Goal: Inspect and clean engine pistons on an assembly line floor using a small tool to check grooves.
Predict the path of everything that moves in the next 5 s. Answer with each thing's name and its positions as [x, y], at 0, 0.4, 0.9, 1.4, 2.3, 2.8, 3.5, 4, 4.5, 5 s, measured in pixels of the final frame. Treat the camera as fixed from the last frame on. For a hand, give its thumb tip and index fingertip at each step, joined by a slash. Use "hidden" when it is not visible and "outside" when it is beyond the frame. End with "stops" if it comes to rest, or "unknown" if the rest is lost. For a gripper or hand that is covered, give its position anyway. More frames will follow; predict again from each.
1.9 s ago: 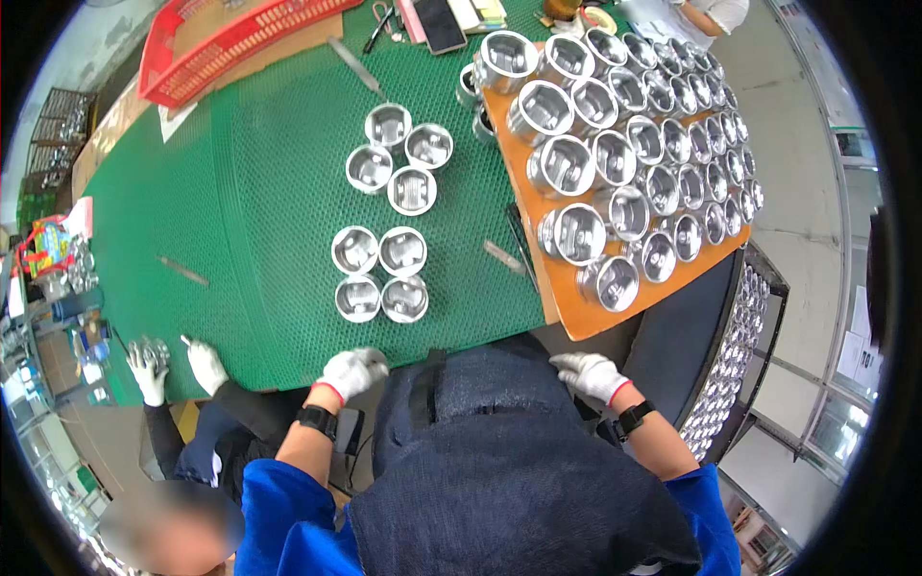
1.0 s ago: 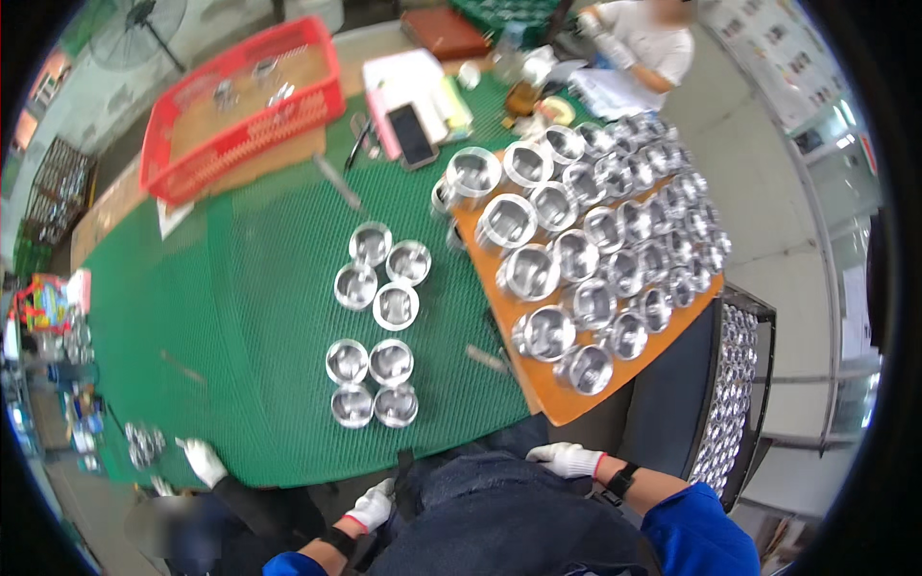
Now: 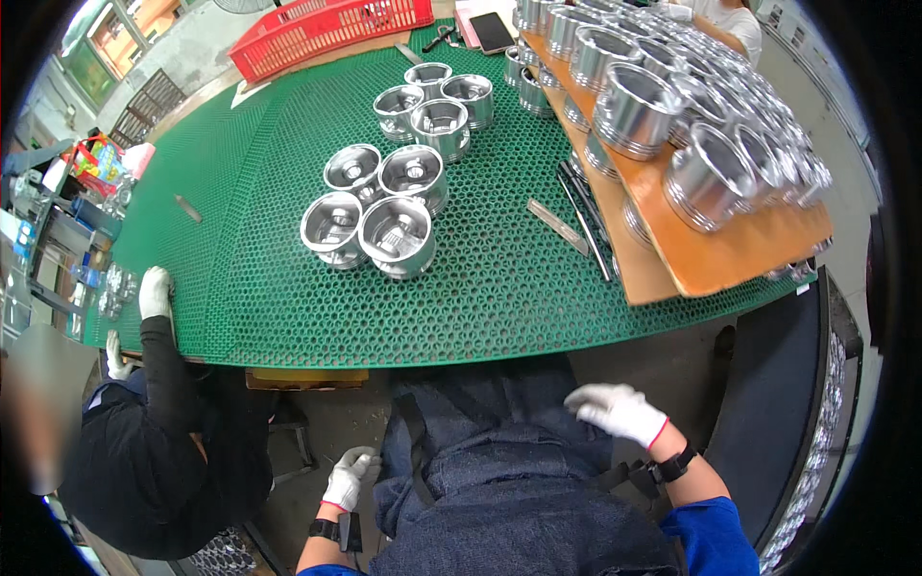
silver engine piston: [398, 236] [398, 236] [408, 233] [389, 304] [375, 313] [413, 308] [415, 383] [419, 371] [421, 325] [421, 283]
slim metal scraper tool: [583, 228] [583, 228] [583, 228] [570, 189] [553, 285] [579, 298] [477, 353] [475, 344] [465, 321] [471, 310]
left hand: [366, 454]/[373, 451] [360, 450]/[357, 433] [396, 293]/[407, 244] [391, 322]/[388, 301] [384, 336]/[379, 312] [415, 342]/[411, 320] [407, 411]/[413, 375] [397, 402]/[407, 362] [418, 372]/[399, 318] [420, 288]/[405, 259]
right hand: [581, 411]/[570, 403] [597, 361]/[587, 344] [581, 267]/[567, 235] [560, 242]/[549, 208] [545, 270]/[526, 247] [580, 277]/[551, 232] [499, 361]/[474, 343] [486, 356]/[472, 346] [484, 337]/[462, 312] [504, 323]/[473, 295]

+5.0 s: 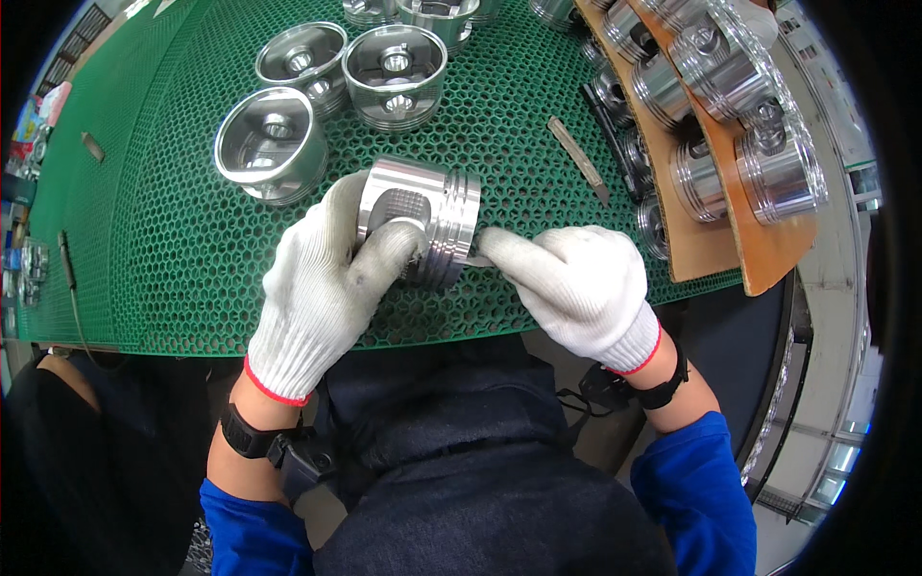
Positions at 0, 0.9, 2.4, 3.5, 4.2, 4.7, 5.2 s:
silver engine piston: [418, 223] [110, 191] [101, 183] stops
silver engine piston: [271, 145] [271, 145] [400, 351] [400, 289] [409, 316] [419, 314] [421, 303]
slim metal scraper tool: [483, 262] [537, 229] [472, 317] [525, 282] [581, 227] hidden hidden
left hand: [408, 227]/[381, 181] [106, 197]/[92, 171] [377, 392]/[380, 347] [384, 335]/[374, 302] [398, 363]/[396, 328] [402, 359]/[402, 330] [405, 339]/[406, 312]
right hand: [520, 279]/[486, 241] [553, 248]/[534, 214] [486, 329]/[458, 324] [535, 301]/[517, 273] [583, 254]/[578, 212] [589, 200]/[604, 162] [588, 167]/[585, 140]

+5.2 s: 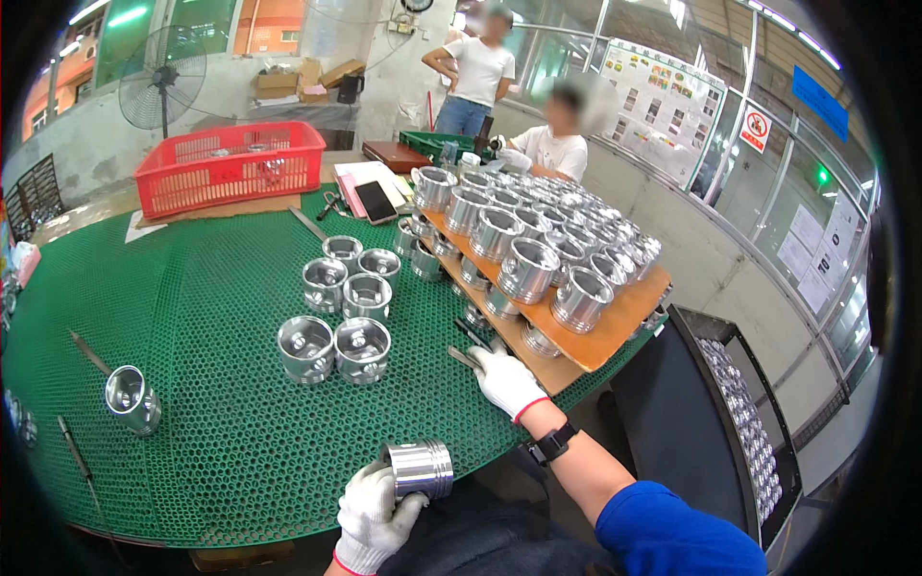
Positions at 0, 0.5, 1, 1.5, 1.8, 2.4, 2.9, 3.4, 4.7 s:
silver engine piston: [307, 348] [307, 348] [307, 348] [307, 348] [307, 348] [307, 348] [307, 348] [307, 348] [375, 482]
slim metal scraper tool: hidden hidden hidden [572, 431] [553, 436] [581, 399] [535, 430] hidden hidden
black marker pen: [473, 337] [467, 339] [457, 341] [512, 494] [502, 480] [514, 440] [497, 473] [475, 476] [392, 329]
left hand: [415, 496]/[412, 477] [411, 491]/[414, 466] [426, 515]/[437, 509] [459, 537]/[445, 511] [466, 532]/[444, 504] [459, 532]/[436, 505] [460, 518]/[439, 496] [444, 505]/[426, 484] [357, 501]/[355, 474]
right hand: [480, 365]/[472, 349] [474, 364]/[455, 351] [481, 367]/[463, 362] [569, 499]/[558, 487] [539, 496]/[515, 484] [549, 465]/[537, 448] [521, 480]/[500, 480] [509, 478]/[485, 478] [488, 436]/[457, 450]

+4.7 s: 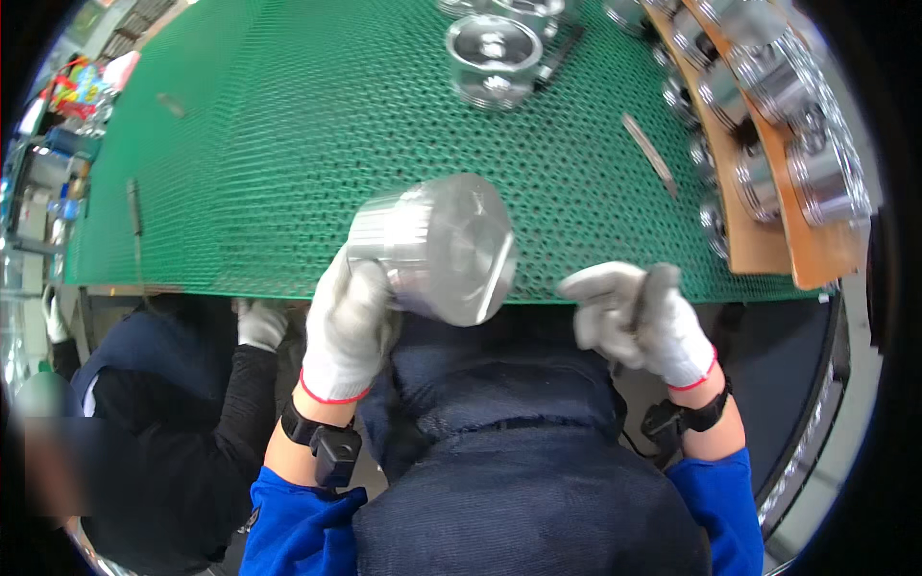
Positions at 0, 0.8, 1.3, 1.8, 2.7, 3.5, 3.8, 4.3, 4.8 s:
silver engine piston: [434, 249] [471, 290] [475, 226] [425, 181] [249, 144] stops
silver engine piston: [493, 62] [493, 62] [493, 62] [493, 62] [493, 62] [493, 62] [493, 62] [490, 57] [483, 235]
slim metal scraper tool: hidden [549, 273] [539, 264] [540, 272] [635, 264] [634, 268] [632, 265] [636, 262] [639, 289]
left hand: [389, 270]/[413, 226] [451, 339]/[459, 294] [474, 251]/[453, 209] [405, 164]/[386, 140] outside/[364, 574] [337, 553]/[335, 538] [392, 477]/[372, 463] [519, 100]/[501, 34] [482, 284]/[474, 244]
right hand: [632, 263]/[579, 256] [560, 288]/[540, 277] [569, 282]/[546, 250] [573, 281]/[557, 262] [603, 272]/[588, 232] [606, 276]/[584, 239] [605, 274]/[586, 237] [609, 265]/[592, 238] [635, 302]/[617, 276]

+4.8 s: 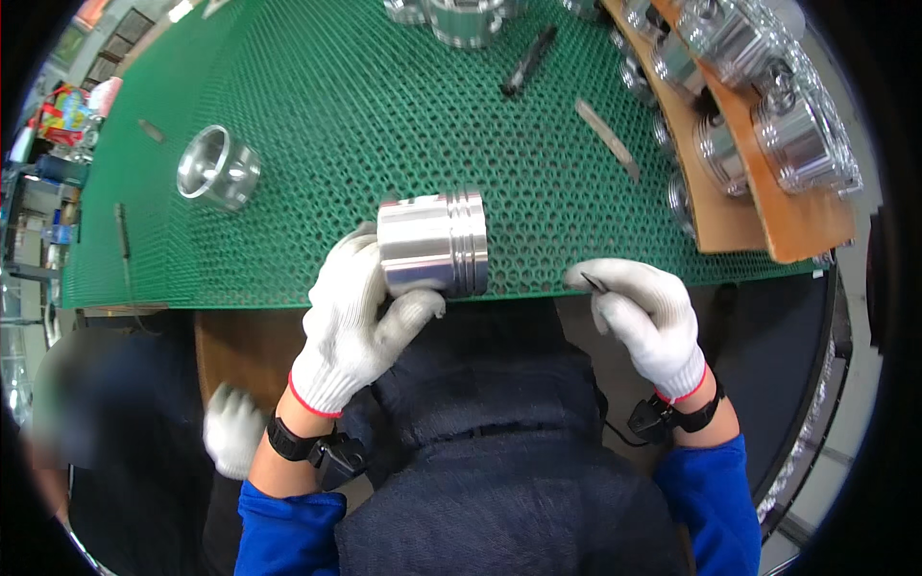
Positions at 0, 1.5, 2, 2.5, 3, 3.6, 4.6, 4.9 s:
silver engine piston: [217, 167] [217, 167] [217, 167] [217, 167] [220, 164] [176, 131] stops
silver engine piston: [434, 245] [451, 204] [415, 221] [127, 224] [143, 192] stops
silver engine piston: [465, 17] [465, 17] [465, 17] [465, 17] [465, 17] [463, 13] [423, 71] [423, 71]
silver engine piston: [406, 7] [406, 7] [406, 7] [406, 7] [406, 7] outside [356, 60] [356, 60]
silver engine piston: outside outside outside outside outside outside [421, 16] [421, 16]
silver engine piston: outside outside outside outside outside outside [479, 61] [479, 61]
slim metal scraper tool: [596, 285] [512, 236] [594, 301] [712, 413] [625, 263] [627, 263] [620, 241] [617, 233]
left hand: [433, 293]/[422, 255] [439, 195]/[432, 186] [365, 184]/[402, 186] [131, 214]/[124, 205] [224, 203]/[207, 171] [408, 18]/outside [354, 35]/outside [440, 329]/[467, 307]
right hand: [594, 299]/[570, 274] [548, 251]/[525, 226] [666, 371]/[680, 336] [769, 380]/[768, 341] [583, 255]/[576, 225] [556, 245]/[550, 220] [532, 258]/[544, 234] [571, 227]/[560, 196]

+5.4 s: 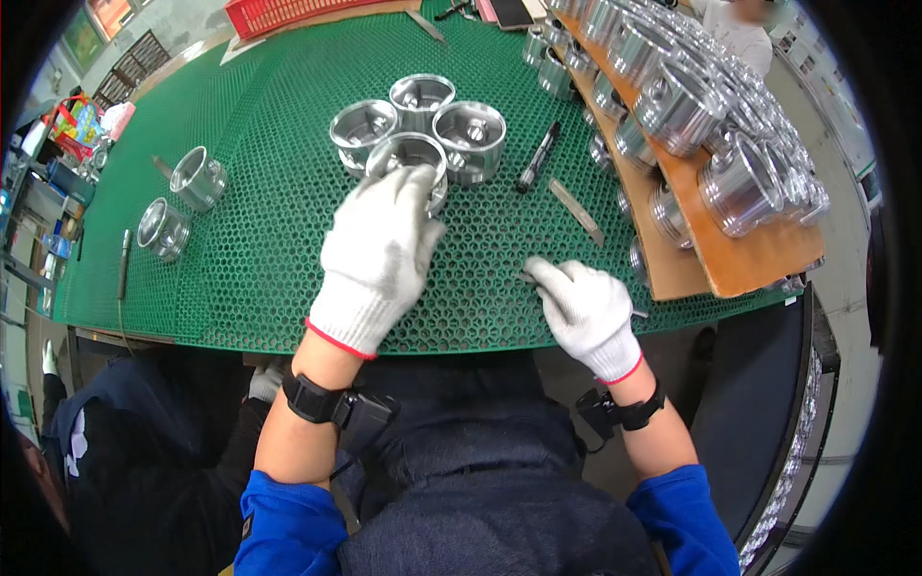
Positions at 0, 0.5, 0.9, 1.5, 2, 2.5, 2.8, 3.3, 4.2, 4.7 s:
silver engine piston: [408, 171] [458, 308] [458, 327] [446, 269] [446, 365] [448, 343] [450, 298] [460, 278] [216, 223] [216, 223]
silver engine piston: [363, 134] [363, 134] [363, 134] [363, 134] [363, 134] [363, 134] [363, 134] [363, 134] [353, 148] [458, 316]
slim metal scraper tool: [579, 295] [544, 347] [539, 350] [540, 362] [525, 353] [512, 344] [496, 333] [505, 327] [576, 301] [529, 279]
left hand: [437, 223]/[435, 172] [420, 327]/[429, 287] [451, 376]/[447, 340] [451, 332]/[414, 256] [430, 409]/[426, 362] [449, 394]/[435, 352] [447, 303]/[439, 283] [451, 272]/[434, 257] [368, 147]/[345, 129] [450, 365]/[441, 320]
right hand: [547, 287]/[533, 263] [566, 343]/[527, 332] [546, 364]/[517, 346] [543, 372]/[518, 353] [530, 362]/[504, 354] [515, 361]/[502, 334] [519, 345]/[500, 320] [531, 337]/[513, 317] [548, 306]/[531, 275] [552, 293]/[532, 265]

